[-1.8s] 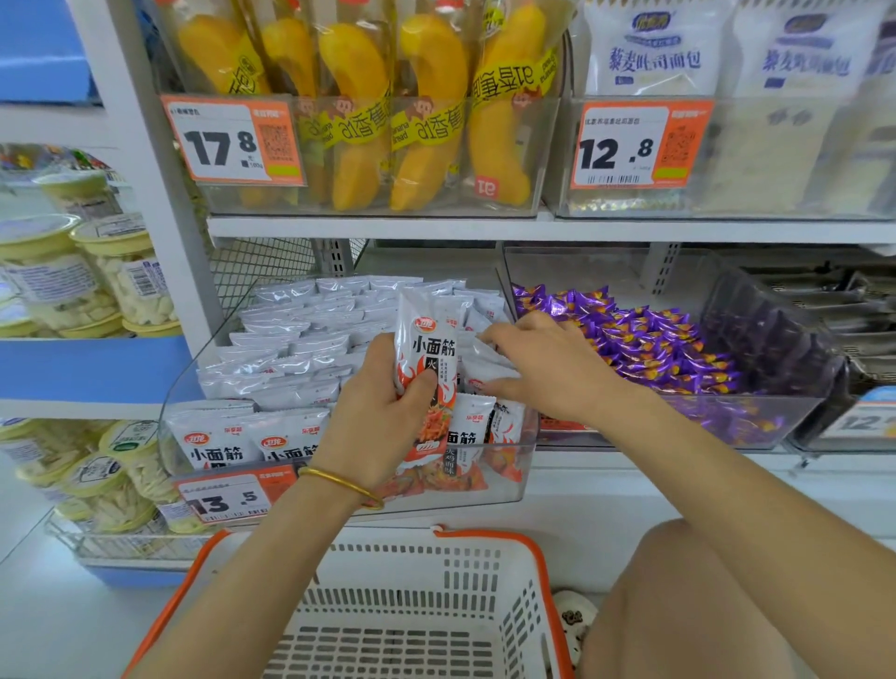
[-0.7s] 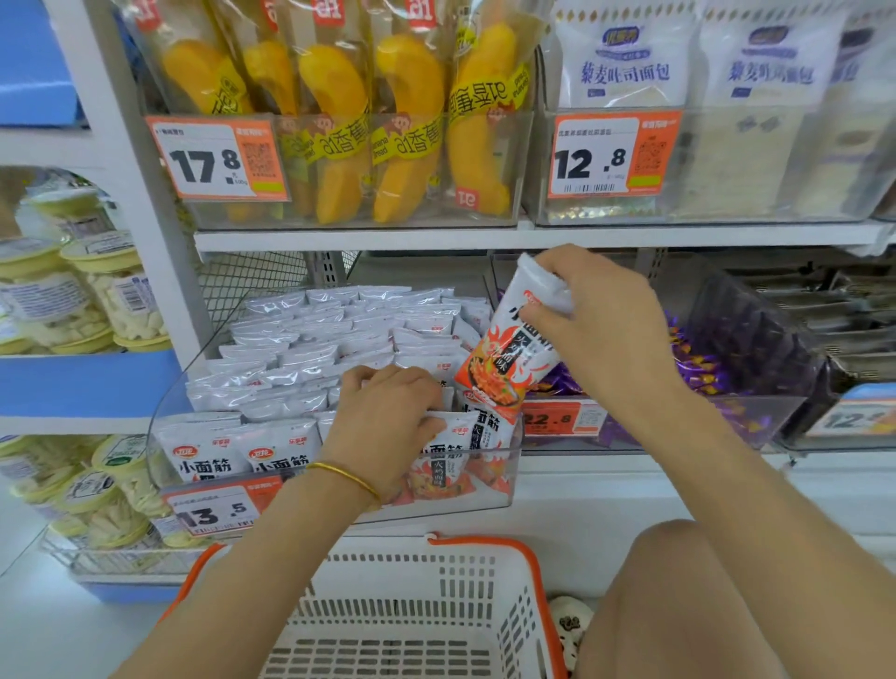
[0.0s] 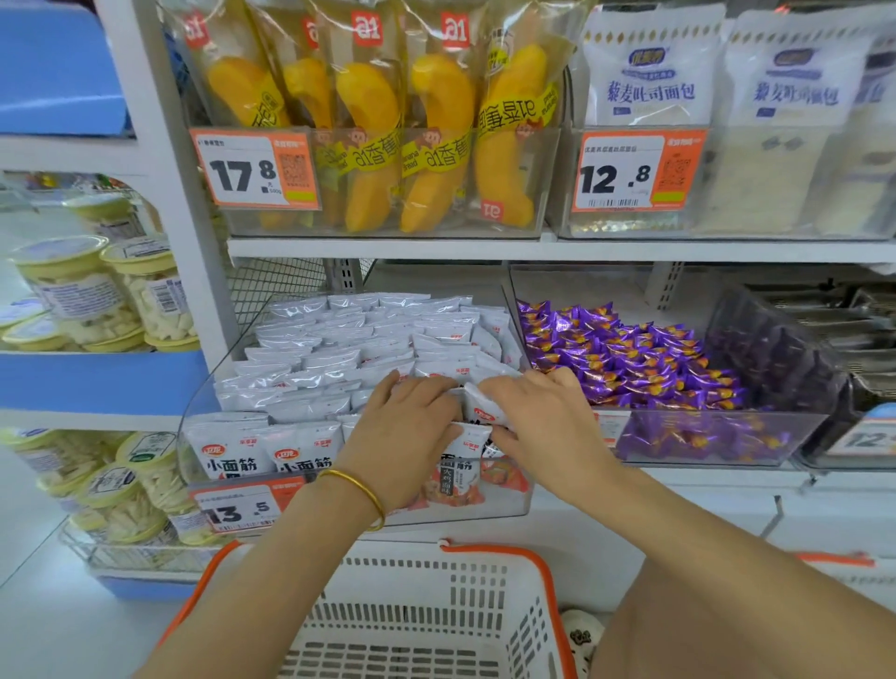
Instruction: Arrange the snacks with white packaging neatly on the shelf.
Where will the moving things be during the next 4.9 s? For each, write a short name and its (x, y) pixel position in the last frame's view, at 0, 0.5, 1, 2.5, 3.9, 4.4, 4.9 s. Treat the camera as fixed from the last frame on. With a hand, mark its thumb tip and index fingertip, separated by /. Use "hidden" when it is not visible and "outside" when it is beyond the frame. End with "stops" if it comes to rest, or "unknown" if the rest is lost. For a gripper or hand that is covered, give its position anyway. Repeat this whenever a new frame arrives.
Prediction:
left hand: (451, 430)/(448, 434) (443, 428)/(443, 426) (448, 419)/(438, 392) (398, 318)/(407, 295) (304, 359)/(309, 330) (308, 355)/(309, 331) (301, 345)/(298, 325)
right hand: (498, 422)/(490, 394) (490, 393)/(488, 352) (479, 395)/(482, 380) (416, 308)/(423, 294) (335, 366)/(336, 343) (329, 362)/(326, 351) (341, 341)/(340, 340)

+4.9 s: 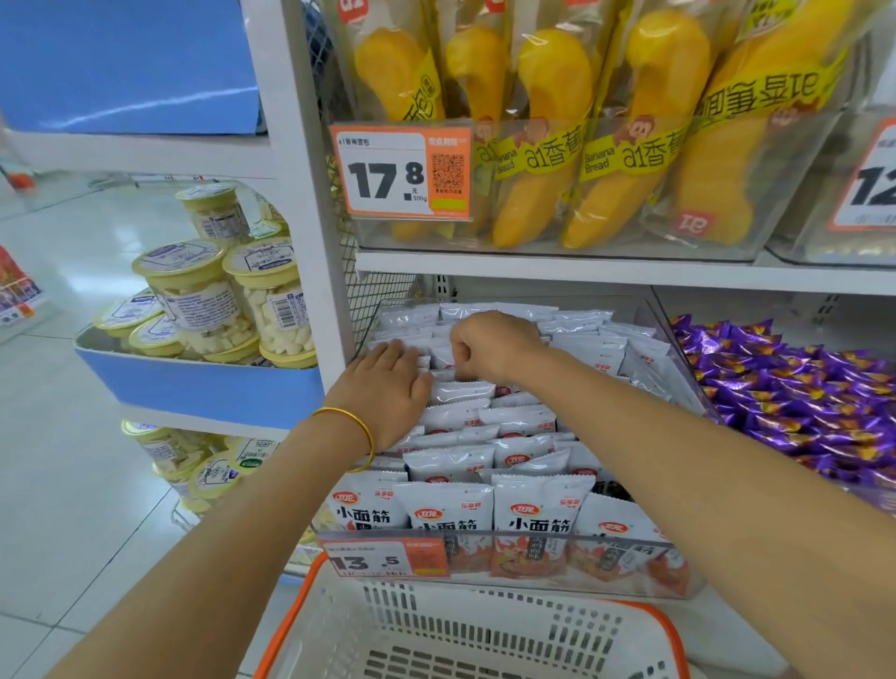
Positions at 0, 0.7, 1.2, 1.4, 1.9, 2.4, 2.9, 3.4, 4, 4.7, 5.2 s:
clear plastic bin of white snack packets: (515, 440) (515, 440) (515, 440) (515, 440) (515, 440) (515, 440) (515, 440) (515, 440) (515, 440) (521, 451) (515, 395)
left hand: (422, 369)/(413, 341) (431, 349)/(413, 314) (447, 366)/(441, 333) (459, 428)/(459, 375) (551, 477)/(558, 422) (520, 473)/(543, 427) (492, 468)/(541, 427) (558, 492)/(588, 473) (601, 495)/(590, 455) (487, 498)/(465, 423) (485, 428)/(463, 360)
right hand: (460, 362)/(460, 361) (453, 363)/(462, 367) (510, 355)/(501, 321) (503, 419)/(491, 377) (588, 436)/(590, 419) (602, 498)/(591, 472) (580, 493)/(570, 472) (693, 521)/(690, 469) (697, 498)/(679, 442) (578, 523)/(592, 521) (552, 464)/(566, 462)

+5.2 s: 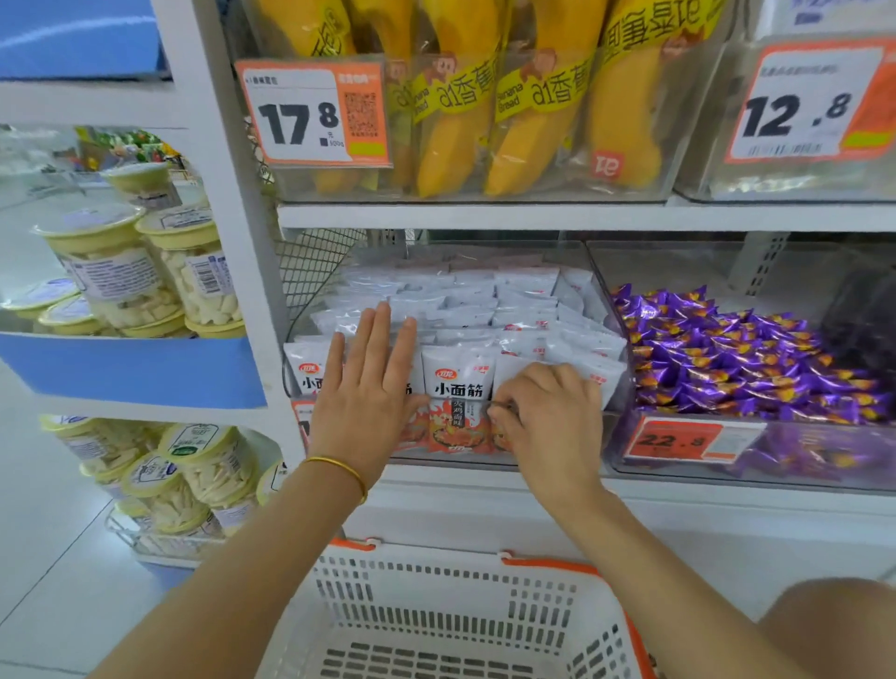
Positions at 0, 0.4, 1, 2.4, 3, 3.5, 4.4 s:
left hand: (424, 389)/(399, 322) (516, 344)/(496, 315) (532, 331)/(507, 322) (533, 368)/(517, 347) (477, 322)/(456, 296) (719, 349)/(688, 312) (656, 298)/(628, 276)
right hand: (492, 423)/(504, 418) (558, 337)/(568, 324) (556, 355)/(562, 332) (564, 369)/(565, 347) (569, 355)/(548, 305) (753, 339)/(750, 316) (693, 329)/(693, 304)

